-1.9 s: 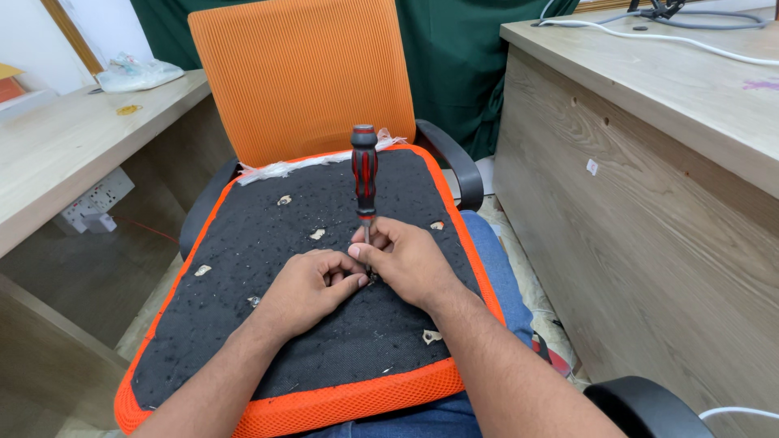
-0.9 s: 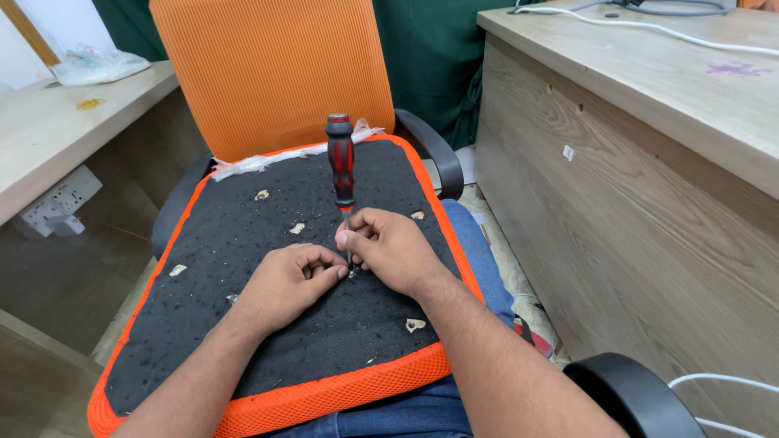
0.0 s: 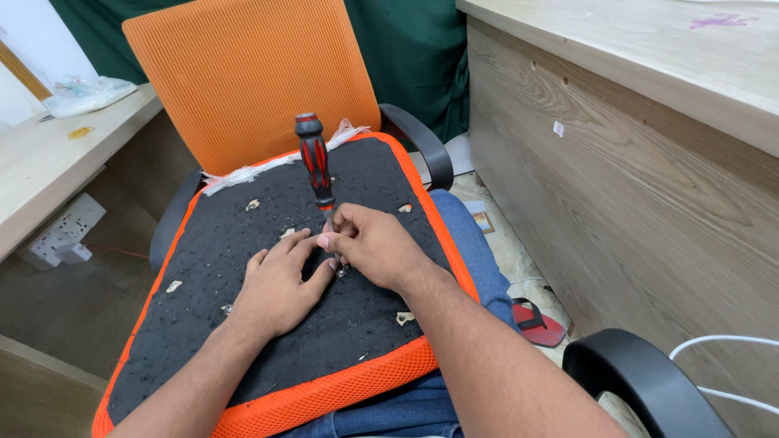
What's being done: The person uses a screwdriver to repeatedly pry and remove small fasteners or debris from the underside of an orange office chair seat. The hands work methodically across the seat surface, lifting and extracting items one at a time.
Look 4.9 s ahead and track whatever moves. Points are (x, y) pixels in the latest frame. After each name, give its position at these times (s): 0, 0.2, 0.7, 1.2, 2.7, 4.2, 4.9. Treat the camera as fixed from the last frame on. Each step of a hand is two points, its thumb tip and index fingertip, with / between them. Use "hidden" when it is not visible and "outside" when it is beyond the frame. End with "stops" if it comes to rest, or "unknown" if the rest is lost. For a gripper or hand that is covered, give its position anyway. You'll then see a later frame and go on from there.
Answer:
red and black screwdriver: (323, 190) (319, 189) (330, 191) (350, 168) (186, 239) (200, 238) (162, 251)
left hand: (331, 264)/(316, 239) (332, 265)/(319, 241) (333, 266)/(322, 241) (212, 270)/(185, 260) (227, 315)/(221, 312) (234, 317)/(229, 315) (223, 313)/(223, 306)
right hand: (326, 241)/(334, 241) (321, 237)/(312, 232) (322, 239)/(322, 238) (332, 226)/(347, 226) (198, 291)/(201, 279) (206, 292)/(225, 287) (198, 297)/(209, 285)

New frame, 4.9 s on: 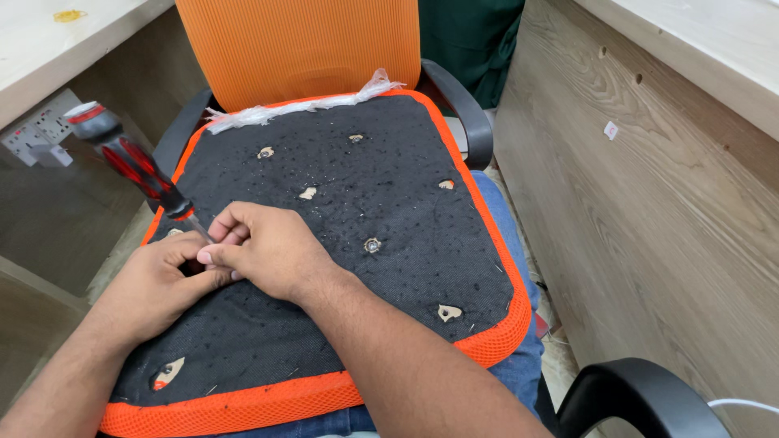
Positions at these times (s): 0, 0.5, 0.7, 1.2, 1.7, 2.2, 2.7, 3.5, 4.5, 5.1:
red and black screwdriver: (167, 196) (194, 183) (177, 193) (184, 190) (226, 174) (245, 173) (245, 162) (242, 162) (249, 165) (247, 168)
left hand: (227, 272)/(227, 264) (237, 276)/(228, 269) (235, 275)/(235, 270) (237, 275)/(233, 269) (240, 271)/(231, 269) (254, 260)/(226, 267) (246, 267)/(238, 270) stops
right hand: (203, 255)/(216, 242) (214, 242)/(211, 243) (210, 252)/(209, 243) (210, 249)/(211, 247) (234, 230)/(226, 227) (247, 221)/(236, 224) (249, 219)/(241, 219) (242, 225)/(243, 221) (245, 229)/(244, 222) (246, 230)/(246, 225)

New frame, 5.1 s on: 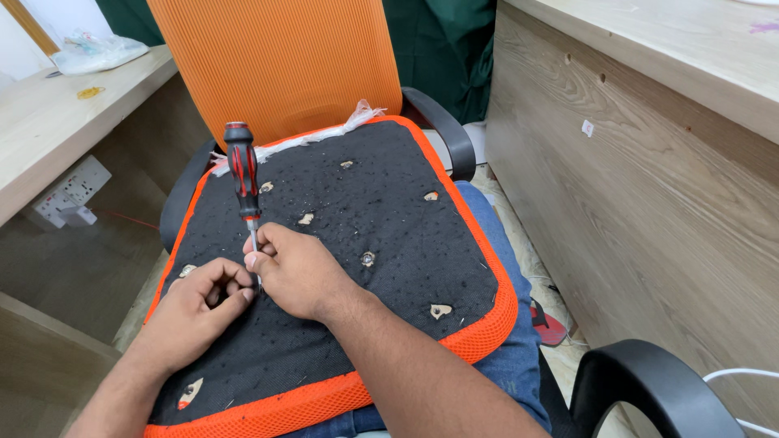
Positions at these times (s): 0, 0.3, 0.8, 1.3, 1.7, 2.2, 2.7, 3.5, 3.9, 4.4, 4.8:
red and black screwdriver: (248, 202) (251, 200) (250, 202) (253, 201) (246, 202) (224, 219) (180, 228) (232, 213) (294, 193) (307, 193) (308, 193)
left hand: (250, 295)/(249, 291) (254, 289)/(241, 295) (256, 290)/(236, 299) (253, 272)/(247, 261) (248, 294)/(251, 290) (245, 300)/(243, 289) (244, 301)/(240, 282) (249, 294)/(236, 294) (264, 283)/(239, 296) (261, 286)/(249, 292) (256, 291)/(250, 289)
right hand: (251, 259)/(252, 254) (251, 257)/(252, 253) (252, 258)/(253, 254) (252, 256)/(252, 253) (248, 257)/(248, 250) (232, 267)/(228, 261) (215, 270)/(213, 262) (242, 256)/(230, 255) (293, 237)/(282, 236) (300, 236)/(290, 233) (302, 238)/(292, 234)

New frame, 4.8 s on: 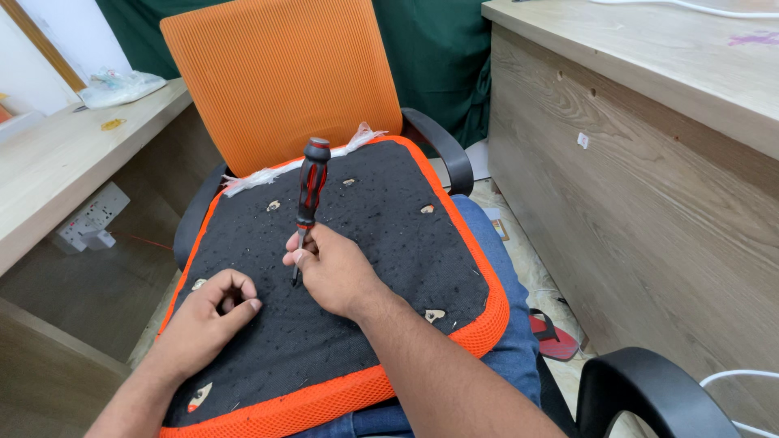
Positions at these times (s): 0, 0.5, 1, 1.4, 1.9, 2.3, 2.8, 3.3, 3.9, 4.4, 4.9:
left hand: (260, 305)/(254, 303) (251, 289)/(252, 293) (261, 307)/(262, 291) (263, 308)/(265, 295) (259, 286)/(233, 322) (263, 298)/(254, 297) (273, 294)/(239, 317) (263, 298)/(259, 288) (266, 293)/(266, 284) (261, 299)/(265, 292) (268, 292)/(244, 310)
right hand: (301, 253)/(293, 249) (299, 251)/(292, 248) (300, 251)/(291, 248) (299, 252)/(290, 249) (295, 256)/(290, 251) (297, 252)/(291, 249) (298, 258)/(293, 253) (292, 256)/(292, 250) (295, 254)/(292, 248) (290, 259)/(292, 253) (286, 264)/(288, 256)

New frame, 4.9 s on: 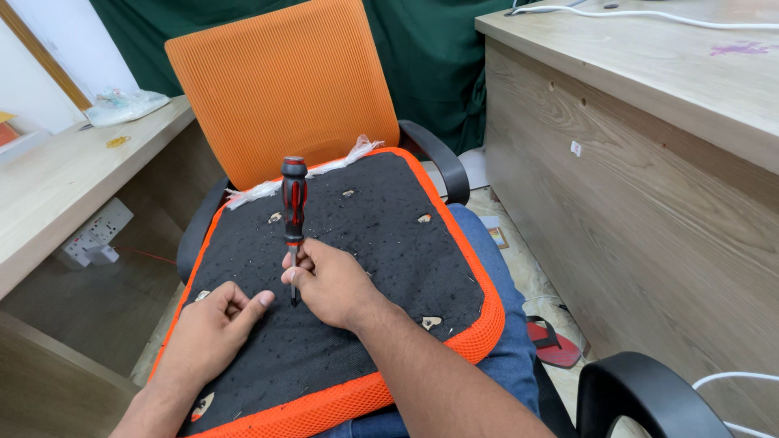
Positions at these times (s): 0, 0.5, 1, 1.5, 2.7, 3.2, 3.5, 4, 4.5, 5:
left hand: (267, 303)/(244, 321) (261, 310)/(259, 309) (268, 310)/(258, 315) (267, 312)/(248, 322) (260, 315)/(265, 307) (265, 310)/(261, 304) (260, 301)/(244, 318) (267, 299)/(255, 312) (262, 303)/(261, 302) (271, 304)/(259, 313)

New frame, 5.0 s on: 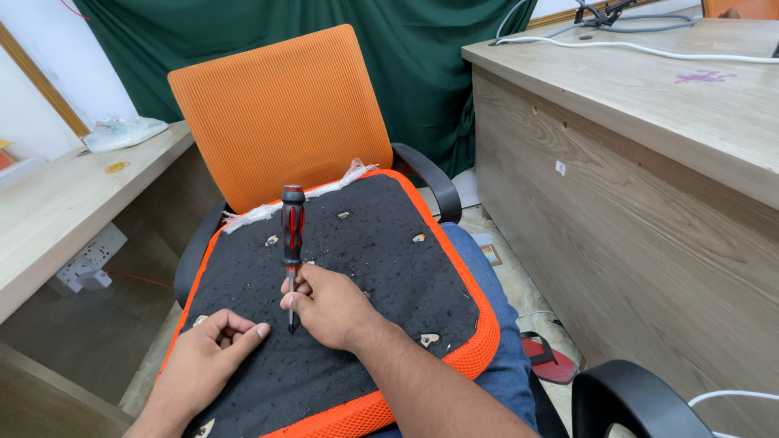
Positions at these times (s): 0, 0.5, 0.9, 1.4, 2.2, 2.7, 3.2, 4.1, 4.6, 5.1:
red and black screwdriver: (292, 254) (290, 254) (291, 254) (302, 248) (277, 261) (212, 257) (191, 269) (195, 266) (200, 263) (202, 275)
left hand: (265, 330)/(253, 339) (258, 333)/(260, 328) (260, 333)/(250, 346) (258, 336)/(239, 348) (254, 338)/(229, 351) (244, 348)/(228, 354) (237, 342)/(228, 348) (236, 345)/(236, 344) stops
right hand: (286, 301)/(288, 294) (284, 300)/(286, 294) (286, 302)/(287, 295) (285, 292)/(287, 286) (275, 307)/(277, 300) (214, 305)/(211, 299) (208, 312)/(209, 307) (220, 306)/(211, 298) (220, 305)/(215, 296) (215, 312)/(218, 306)

